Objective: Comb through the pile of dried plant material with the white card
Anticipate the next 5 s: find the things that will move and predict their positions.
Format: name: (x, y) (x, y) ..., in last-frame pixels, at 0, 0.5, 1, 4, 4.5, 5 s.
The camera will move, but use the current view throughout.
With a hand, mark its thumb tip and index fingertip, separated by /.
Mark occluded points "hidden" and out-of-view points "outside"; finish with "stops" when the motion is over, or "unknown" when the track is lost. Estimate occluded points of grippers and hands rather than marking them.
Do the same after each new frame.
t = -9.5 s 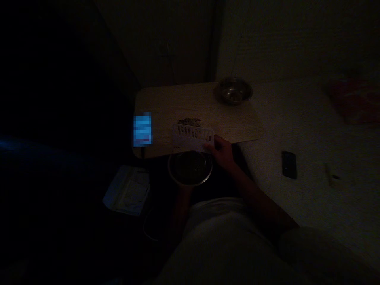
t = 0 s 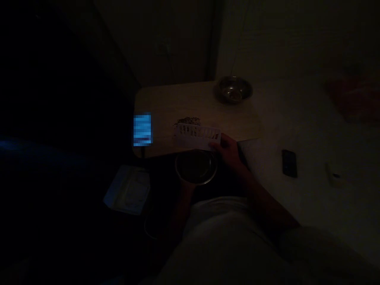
white slotted card: (198, 136) (198, 137) (201, 141) (229, 120) (223, 114) (220, 121)
right hand: (211, 144)/(212, 141) (211, 144)/(211, 141) (213, 146)/(214, 142) (232, 129)/(238, 125) (229, 125)/(234, 120) (230, 128)/(232, 120)

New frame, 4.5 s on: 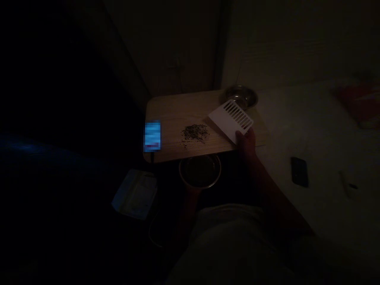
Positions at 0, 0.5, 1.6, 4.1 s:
white slotted card: (230, 122) (227, 128) (230, 126) (219, 122)
right hand: (236, 132)/(241, 127) (237, 135)/(239, 127) (239, 134)/(243, 125) (220, 130)/(223, 131)

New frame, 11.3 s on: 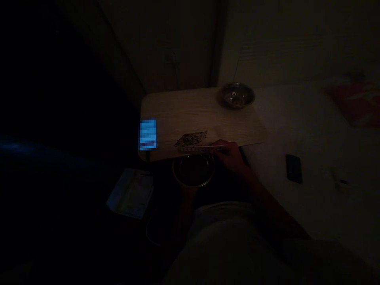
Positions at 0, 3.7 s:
white slotted card: (201, 148) (214, 137)
right hand: (210, 151)/(208, 150) (221, 140)/(221, 138)

